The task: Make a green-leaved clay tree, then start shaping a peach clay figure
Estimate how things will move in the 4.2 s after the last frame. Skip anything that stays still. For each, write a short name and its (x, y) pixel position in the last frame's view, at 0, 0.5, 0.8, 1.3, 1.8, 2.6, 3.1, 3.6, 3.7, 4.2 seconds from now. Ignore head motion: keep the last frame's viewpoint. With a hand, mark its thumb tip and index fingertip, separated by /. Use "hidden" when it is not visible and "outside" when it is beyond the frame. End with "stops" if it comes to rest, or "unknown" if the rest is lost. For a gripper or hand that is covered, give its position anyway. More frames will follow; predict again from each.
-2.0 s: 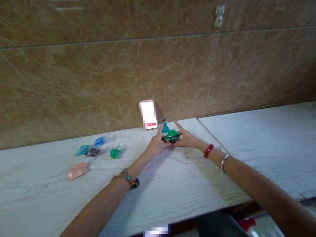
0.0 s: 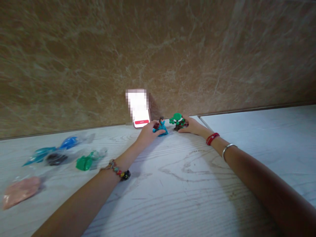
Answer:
left hand: (165, 131)/(162, 126) (163, 129)/(159, 120) (163, 131)/(159, 120) (162, 133)/(159, 119) (159, 135)/(155, 120) (115, 176)/(120, 168) (94, 174)/(101, 159) (34, 172)/(30, 160) (17, 175)/(11, 164) (48, 165)/(53, 151)
right hand: (178, 132)/(175, 118) (178, 131)/(177, 112) (179, 131)/(177, 113) (179, 131)/(177, 112) (181, 131)/(182, 110) (166, 162)/(159, 153) (146, 179)/(140, 171) (120, 171)/(114, 162) (109, 166)/(106, 156) (108, 146)/(104, 141)

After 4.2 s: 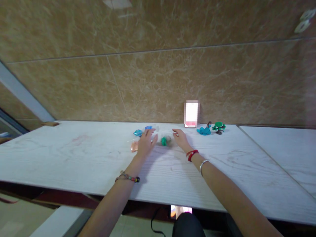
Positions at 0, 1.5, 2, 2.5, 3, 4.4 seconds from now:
left hand: (155, 135)/(153, 130) (160, 142)/(161, 135) (161, 141)/(161, 134) (162, 143)/(161, 135) (163, 143)/(164, 136) (166, 141)/(163, 135)
right hand: (172, 134)/(169, 130) (169, 133)/(171, 133) (166, 141)/(165, 141) (166, 136)/(165, 135) (165, 136)/(162, 137) (166, 138)/(166, 137)

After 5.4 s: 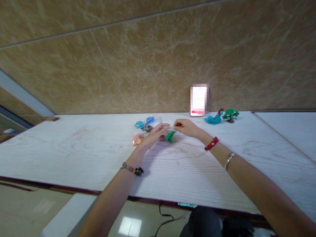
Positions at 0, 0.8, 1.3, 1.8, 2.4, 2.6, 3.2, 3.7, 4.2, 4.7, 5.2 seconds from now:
bag of green clay: (169, 136) (169, 139) (169, 136) (160, 134) stops
bag of dark brown clay: (149, 128) (149, 128) (149, 128) (149, 128) (149, 128) (146, 130) (174, 128) (173, 130) (176, 134) (178, 133) (179, 135)
left hand: (169, 130)/(169, 129) (168, 130)/(168, 132) (162, 125)/(164, 128) (137, 121)/(140, 122) (139, 124)/(143, 122) (139, 124)/(144, 122) (172, 132)/(171, 125) (178, 139)/(169, 132) (179, 143)/(170, 138) (182, 137)/(179, 128) (179, 134)/(179, 128)
right hand: (174, 128)/(174, 130) (170, 131)/(171, 135) (172, 129)/(172, 133) (156, 121)/(156, 121) (154, 128)/(146, 125) (150, 129)/(147, 128) (181, 128)/(182, 131) (184, 130)/(186, 132) (183, 131)/(184, 128) (186, 130)/(187, 131) (187, 129)/(187, 131)

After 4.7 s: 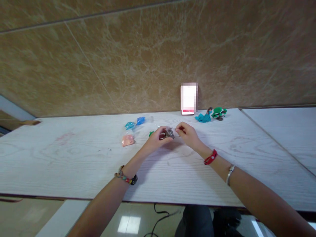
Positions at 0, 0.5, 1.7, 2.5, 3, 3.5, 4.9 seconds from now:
bag of dark brown clay: (168, 134) (169, 135) (169, 142) (168, 142) (147, 134) (146, 128) (146, 128)
bag of blue clay: (141, 120) (141, 120) (141, 120) (141, 120) (141, 120) (141, 120) (184, 136)
left hand: (171, 138)/(169, 129) (169, 135)/(169, 128) (169, 135)/(169, 137) (166, 133)/(164, 138) (143, 124)/(143, 129) (130, 121)/(132, 125) (189, 141)/(188, 130)
right hand: (176, 130)/(177, 132) (177, 130)/(177, 131) (171, 136)/(172, 138) (172, 135)/(173, 139) (159, 123)/(157, 126) (146, 117)/(147, 118) (193, 130)/(195, 134)

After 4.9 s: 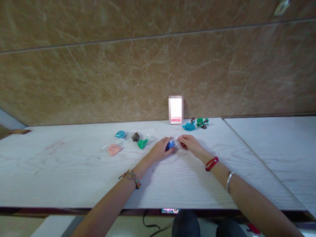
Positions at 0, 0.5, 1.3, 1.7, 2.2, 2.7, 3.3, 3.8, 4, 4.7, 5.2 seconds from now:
left hand: (174, 149)/(174, 138) (170, 145)/(171, 135) (170, 149)/(171, 140) (171, 146)/(172, 137) (171, 149)/(169, 133) (169, 144)/(167, 132) (170, 147)/(166, 144) (172, 150)/(167, 148) (173, 151)/(167, 148) (173, 148)/(166, 144) (170, 145)/(164, 141)
right hand: (176, 139)/(179, 143) (182, 134)/(183, 137) (174, 142)/(177, 144) (178, 139)/(181, 141) (176, 142)/(177, 142) (179, 141)/(172, 138) (177, 146)/(170, 142) (175, 150)/(170, 147) (175, 152)/(170, 149) (174, 151)/(175, 152) (175, 147)/(174, 147)

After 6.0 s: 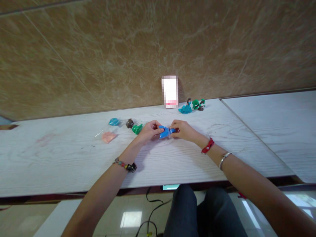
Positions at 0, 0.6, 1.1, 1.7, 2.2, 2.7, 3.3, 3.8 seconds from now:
bag of blue clay: (165, 132) (166, 131) (164, 127) (152, 124) (149, 127) (145, 123) stops
small piece of blue clay: hidden (171, 131) (175, 127) (177, 127) (177, 125) (180, 131) stops
left hand: (165, 130)/(159, 128) (166, 128)/(161, 127) (159, 122)/(154, 122) (147, 120)/(146, 116) (156, 124)/(159, 121) (158, 126)/(162, 125) (159, 125)/(163, 126) (162, 125)/(165, 125)
right hand: (170, 136)/(170, 135) (170, 135)/(169, 133) (174, 130)/(173, 131) (176, 131)/(172, 128) (175, 126)/(171, 120) (181, 135)/(175, 129) (181, 139)/(173, 132) (183, 135)/(176, 130)

